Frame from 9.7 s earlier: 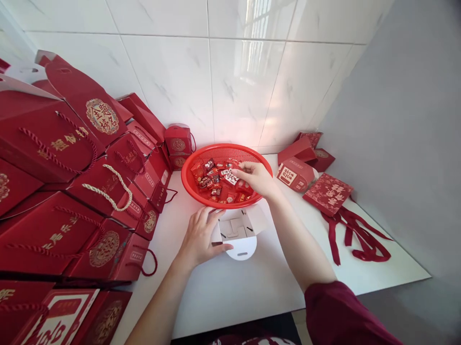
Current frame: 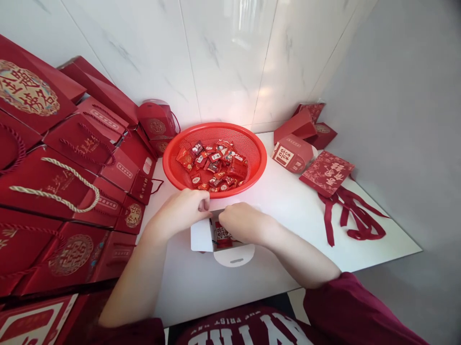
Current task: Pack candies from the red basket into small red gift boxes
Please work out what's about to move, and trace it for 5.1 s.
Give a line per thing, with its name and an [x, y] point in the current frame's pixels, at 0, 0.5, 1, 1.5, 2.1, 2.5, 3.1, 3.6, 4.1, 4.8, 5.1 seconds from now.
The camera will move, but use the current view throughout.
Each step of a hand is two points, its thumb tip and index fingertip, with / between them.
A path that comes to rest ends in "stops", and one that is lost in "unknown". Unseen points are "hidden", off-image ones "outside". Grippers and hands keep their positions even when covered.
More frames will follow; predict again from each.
orange-red candy packet: hidden hidden hidden hidden hidden [209, 176] [215, 197] [219, 202] [216, 203] [213, 195] [210, 189]
left hand: [211, 214]/[206, 213] [209, 215]/[206, 213] [206, 193]/[202, 190] [204, 196]/[199, 194] [204, 196]/[199, 194] [207, 188]/[207, 183] [220, 205]/[211, 222] [225, 209]/[212, 222] [220, 208]/[206, 228] [204, 188]/[202, 215] [214, 194]/[205, 209]

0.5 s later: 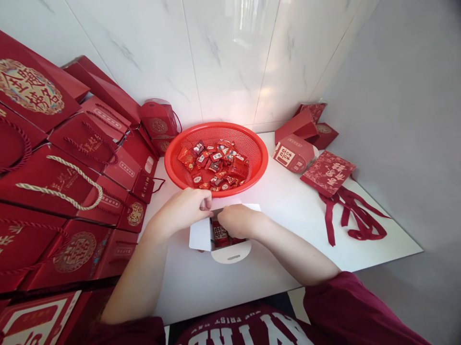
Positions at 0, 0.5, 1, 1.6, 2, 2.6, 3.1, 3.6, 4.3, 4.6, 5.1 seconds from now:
orange-red candy packet: hidden hidden hidden hidden [211, 175] [218, 196] [221, 200] [218, 201] [216, 193] [213, 188] [208, 197]
left hand: [211, 214]/[208, 212] [208, 192]/[203, 189] [205, 195]/[201, 193] [205, 195]/[200, 193] [210, 186]/[209, 181] [223, 203]/[213, 220] [228, 207]/[214, 220] [222, 206]/[209, 226] [207, 186]/[204, 212] [216, 192]/[207, 207] [214, 200]/[199, 220]

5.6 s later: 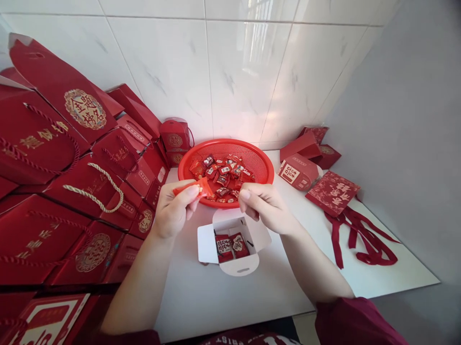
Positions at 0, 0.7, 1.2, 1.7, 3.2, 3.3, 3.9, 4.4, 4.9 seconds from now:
small red gift box with cream rope handle: [233, 242] [233, 242] [233, 242] [233, 242] [239, 256] [237, 259] [234, 260] [220, 259] [188, 245]
orange-red candy packet: [193, 189] [235, 192] [225, 197] [229, 208] [231, 246] hidden hidden hidden hidden
left hand: [198, 187]/[192, 211] [228, 192]/[221, 215] [233, 204]/[227, 210] [231, 214]/[225, 221] [222, 248]/[224, 239] [224, 250]/[224, 233] [222, 259]/[228, 237] [228, 271]/[215, 238] [203, 253]/[189, 232]
right hand: [241, 193]/[246, 215] [228, 196]/[238, 207] [231, 196]/[237, 210] [231, 212]/[228, 206] [257, 290]/[246, 244] [255, 282]/[244, 251] [247, 251]/[239, 232] [236, 275]/[227, 247] [229, 277]/[220, 256]

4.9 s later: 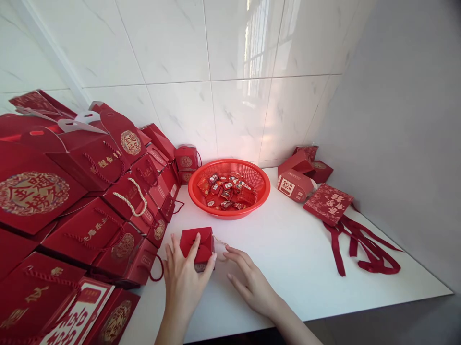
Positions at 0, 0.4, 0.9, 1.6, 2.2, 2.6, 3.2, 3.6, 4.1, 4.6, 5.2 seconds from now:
small red gift box with cream rope handle: [197, 245] [191, 246] [174, 187] [183, 142] stops
red gift box with white double-happiness panel: [296, 186] [296, 186] [296, 186] [296, 186] [296, 186] [296, 186] [296, 186] [298, 180] [283, 254] [245, 242] [249, 249]
left hand: [209, 254]/[198, 236] [202, 257]/[194, 237] [186, 197]/[168, 177] [194, 136]/[181, 130] [193, 142]/[181, 130] [198, 145]/[183, 127] [239, 248]/[248, 235] unknown
right hand: [232, 275]/[224, 256] [238, 273]/[226, 264] [238, 276]/[225, 266] [235, 277]/[222, 268] [235, 277]/[222, 269] [235, 277]/[223, 269] [294, 216]/[292, 216] [300, 186]/[300, 185] [297, 219]/[290, 225] [268, 249]/[261, 257] [263, 236]/[255, 219]

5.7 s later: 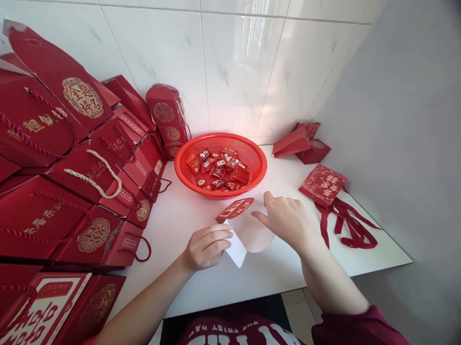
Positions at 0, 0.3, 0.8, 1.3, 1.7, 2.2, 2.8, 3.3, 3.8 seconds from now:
red gift box with white double-happiness panel: [242, 228] [238, 225] [233, 224] [231, 225] [230, 225] [229, 227] [233, 235] [239, 243] [238, 231]
left hand: [223, 243]/[231, 248] [211, 233]/[221, 236] [212, 231]/[223, 232] [213, 230]/[216, 237] [213, 229]/[214, 237] [233, 251]/[220, 248] [227, 253]/[223, 251] [234, 263]/[241, 240] [238, 254]/[224, 205]
right hand: [254, 210]/[267, 206] [248, 211]/[255, 219] [240, 214]/[256, 223] [238, 240]/[238, 229] [236, 246]/[237, 240] [235, 238]/[237, 239] [234, 214]/[226, 208] [235, 219]/[226, 212] [242, 202]/[233, 213]

